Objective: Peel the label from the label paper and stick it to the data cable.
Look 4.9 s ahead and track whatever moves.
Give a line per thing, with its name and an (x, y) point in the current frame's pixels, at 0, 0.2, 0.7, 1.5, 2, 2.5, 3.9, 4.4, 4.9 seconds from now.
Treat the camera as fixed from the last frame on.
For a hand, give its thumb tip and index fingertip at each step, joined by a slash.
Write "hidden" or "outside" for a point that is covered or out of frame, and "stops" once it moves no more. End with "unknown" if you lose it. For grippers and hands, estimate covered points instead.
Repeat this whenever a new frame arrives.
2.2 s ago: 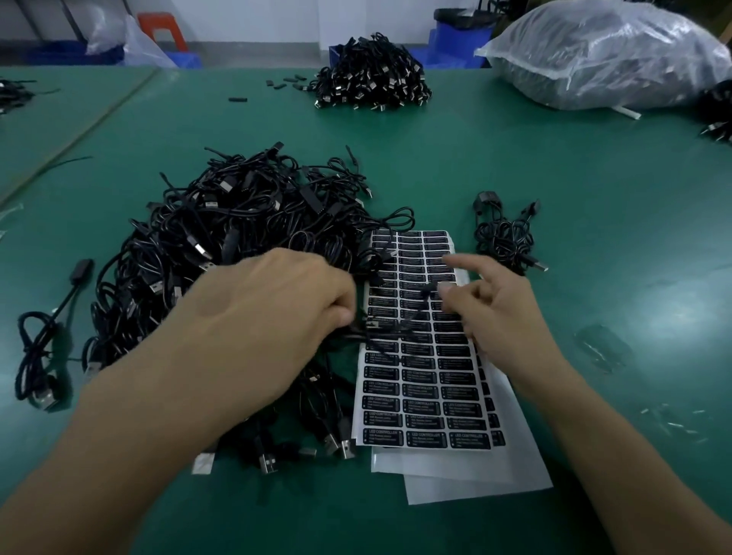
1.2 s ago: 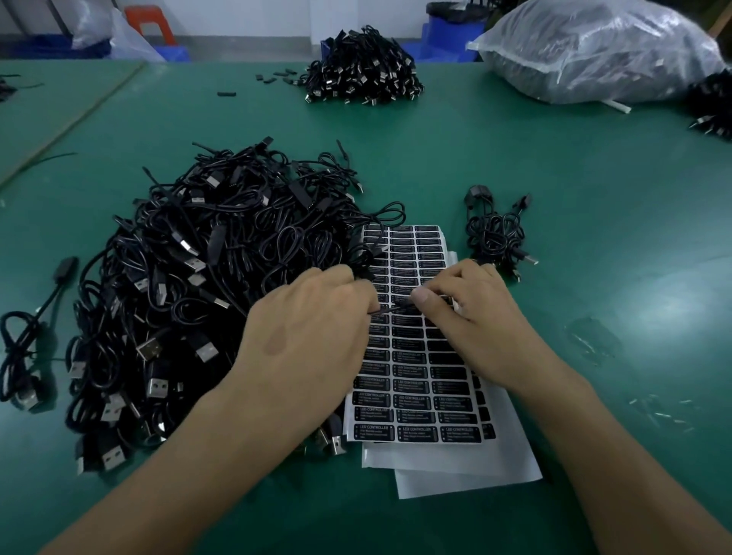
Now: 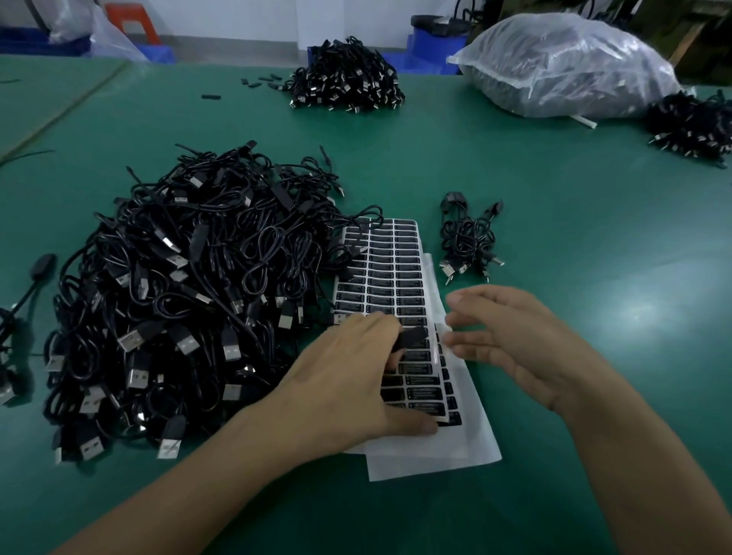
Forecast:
sheet of black labels: (389, 307) (385, 305) (379, 303) (377, 289) (378, 284) (378, 281) (374, 275) stops
black USB data cable: (409, 338) (406, 332) (401, 330) (390, 316) (383, 310) (380, 309) (330, 279) (330, 277) (345, 273)
small black label: hidden hidden hidden hidden (408, 351) (406, 349) (390, 314) (381, 315) (399, 291)
left hand: (451, 428)/(393, 370) (438, 388)/(401, 344) (436, 373)/(387, 356) (428, 372)/(371, 351) (418, 367)/(365, 347) (411, 352)/(361, 345) (372, 316)/(333, 315) (373, 314)/(332, 312) (339, 274)/(355, 316)
right hand: (443, 297)/(441, 306) (432, 282)/(432, 288) (448, 273)/(438, 283) (455, 276)/(428, 284) (409, 346)/(416, 353) (402, 351)/(404, 365) (408, 291)/(426, 312) (377, 328)/(378, 319) (401, 294)/(400, 302)

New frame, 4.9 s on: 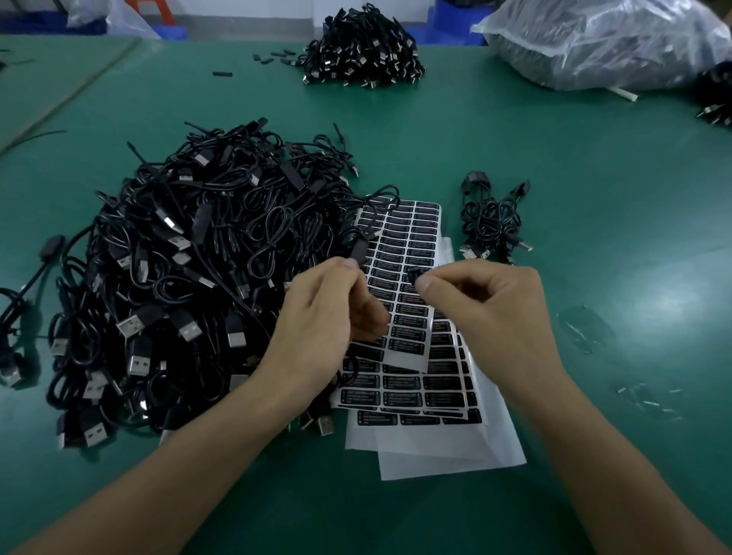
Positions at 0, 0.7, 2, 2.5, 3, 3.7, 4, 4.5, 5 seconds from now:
black USB data cable: (357, 256) (340, 266) (391, 276) (397, 293) (372, 336) (365, 341) stops
small black label: (416, 277) (401, 279) (405, 269) (407, 271) (401, 277) stops
left hand: (351, 258)/(368, 303) (393, 297)/(351, 288) (391, 273)/(412, 289) (400, 307)/(416, 308) (405, 313)/(411, 291) (405, 309)/(409, 283) (404, 310)/(404, 288) stops
right hand: (419, 280)/(416, 289) (405, 281)/(400, 284) (421, 274)/(407, 272) (419, 274)/(405, 276) (404, 274)/(397, 282) (400, 275)/(396, 286) (401, 276)/(400, 286) stops

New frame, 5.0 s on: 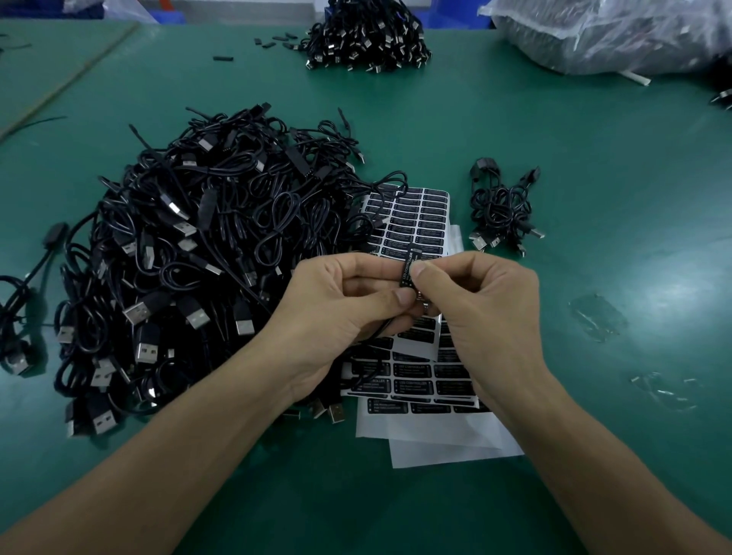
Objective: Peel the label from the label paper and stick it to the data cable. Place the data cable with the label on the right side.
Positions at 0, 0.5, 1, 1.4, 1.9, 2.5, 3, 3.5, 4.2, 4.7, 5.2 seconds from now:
black USB data cable: (377, 330) (382, 329) (377, 338) (362, 281) (443, 281) (494, 200) stops
black USB data cable: hidden hidden hidden hidden hidden hidden (320, 232) (386, 214) (323, 233) (335, 190) (375, 264)
small black label: (408, 267) (410, 261) (410, 269) (364, 204) (309, 193) hidden hidden hidden hidden hidden hidden
left hand: (418, 302)/(413, 279) (403, 286)/(410, 281) (418, 287)/(409, 302) (380, 218)/(375, 239) (249, 147)/(294, 182) (333, 226)/(310, 220) (314, 225)/(296, 241) (287, 217)/(269, 237) (295, 215)/(284, 228) (323, 207)/(304, 212) (389, 213)/(393, 223)
right hand: (411, 264)/(415, 275) (408, 268)/(436, 271) (414, 252)/(406, 279) (356, 323)/(354, 296) (433, 267)/(420, 281) (502, 172)/(528, 172) (313, 218)/(343, 258) (391, 191)/(390, 206) (338, 236)/(335, 215) (338, 160)/(334, 223) (359, 299)/(350, 290)

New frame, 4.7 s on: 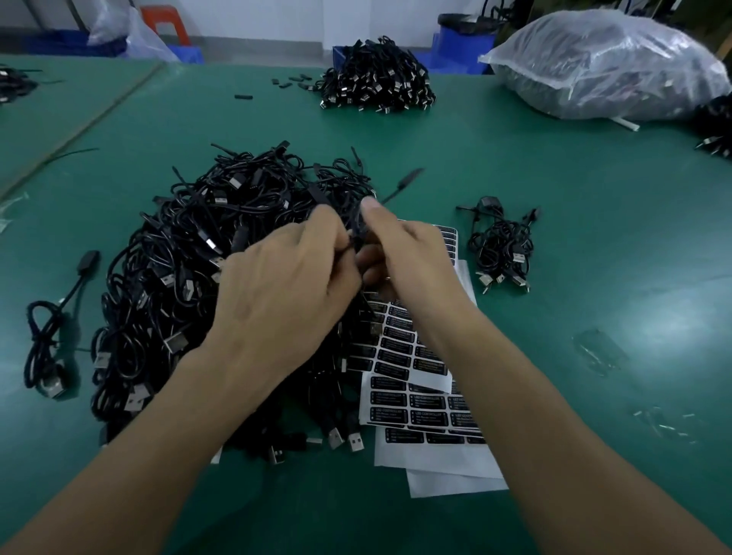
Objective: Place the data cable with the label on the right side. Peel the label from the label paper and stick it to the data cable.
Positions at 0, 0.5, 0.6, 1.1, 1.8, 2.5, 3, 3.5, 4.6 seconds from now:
sheet of black labels: (398, 326) (398, 326) (398, 326) (398, 326) (426, 294) (423, 298) (423, 300) (425, 299) (429, 333)
black USB data cable: (359, 232) (398, 302) (379, 328) (354, 322) (356, 413) (364, 421) (361, 423) (361, 422) (350, 385)
small black label: hidden hidden hidden hidden hidden (402, 356) (400, 352) (402, 350) (392, 310)
left hand: (349, 248)/(332, 252) (413, 258)/(414, 265) (418, 263)/(425, 275) (369, 244)/(381, 268) (391, 313)/(375, 337) (411, 367)/(377, 333) (387, 342)/(368, 333) (396, 351)/(366, 332) (386, 307)/(340, 288)
right hand: (362, 205)/(355, 260) (384, 335)/(374, 325) (364, 356)/(358, 344) (416, 294)/(410, 305) (453, 300)/(448, 286) (408, 358)/(411, 337) (408, 358)/(409, 337) (406, 357)/(409, 334) (394, 323)/(397, 325)

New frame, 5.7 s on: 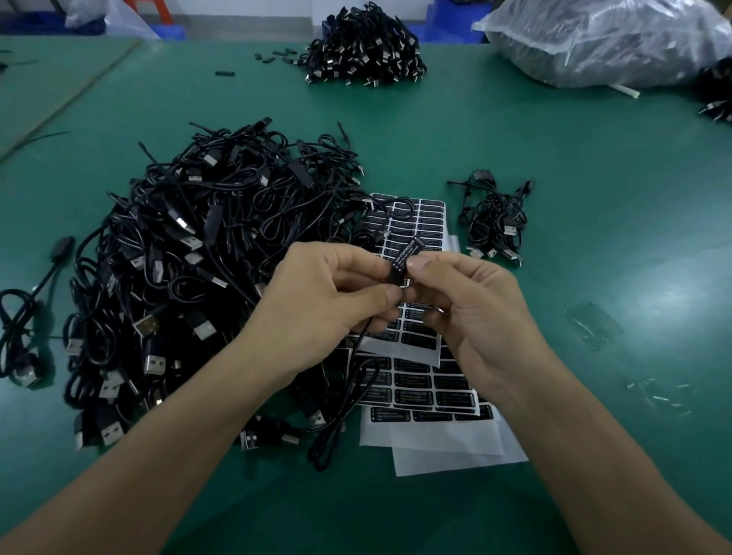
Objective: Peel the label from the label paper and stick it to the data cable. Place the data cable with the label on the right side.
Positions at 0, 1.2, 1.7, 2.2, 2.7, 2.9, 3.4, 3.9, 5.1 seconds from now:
black USB data cable: (350, 378) (352, 378) (352, 379) (352, 380) (351, 381) (353, 380) (352, 400) (375, 315) (494, 214)
small black label: (406, 255) (400, 266) (401, 268) (403, 269) (403, 265) (404, 263) (406, 280) (311, 228) hidden
left hand: (399, 293)/(399, 279) (397, 297)/(400, 282) (397, 300)/(398, 284) (398, 301)/(397, 284) (397, 300)/(401, 288) (396, 299)/(400, 287) (412, 296)/(395, 309) (306, 194)/(315, 220) (349, 257)/(324, 232)
right hand: (401, 264)/(401, 266) (400, 268)/(404, 275) (401, 270)/(406, 277) (402, 271)/(403, 276) (397, 267)/(410, 279) (397, 269)/(417, 266) (418, 242)/(395, 274) (364, 312)/(362, 324) (364, 244)/(364, 269)

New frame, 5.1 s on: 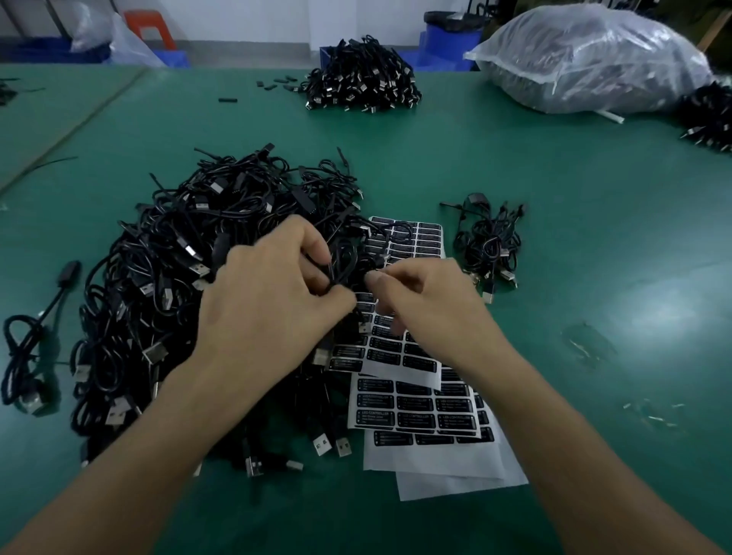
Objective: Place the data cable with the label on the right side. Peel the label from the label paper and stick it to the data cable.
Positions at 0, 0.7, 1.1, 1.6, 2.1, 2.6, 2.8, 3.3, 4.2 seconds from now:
sheet of black labels: (387, 320) (387, 320) (387, 320) (405, 302) (405, 293) (404, 292) (403, 294) (403, 290) (398, 285)
black USB data cable: (349, 280) (353, 329) (380, 305) (381, 282) (367, 291) (363, 290) (354, 282) (354, 283) (306, 245)
small black label: hidden hidden hidden hidden hidden (374, 354) (377, 353) (381, 350) (368, 321)
left hand: (352, 284)/(329, 260) (330, 380)/(336, 327) (422, 299)/(411, 309) (368, 287)/(366, 327) (366, 353)/(347, 329) (367, 366)/(345, 332) (348, 347)/(324, 320) (354, 341)/(324, 320) (347, 306)/(307, 279)
right hand: (366, 270)/(366, 294) (423, 292)/(417, 282) (410, 296)/(408, 283) (462, 256)/(461, 255) (397, 344)/(404, 309) (373, 355)/(392, 309) (387, 353)/(390, 315) (394, 351)/(396, 321) (395, 288)/(415, 292)

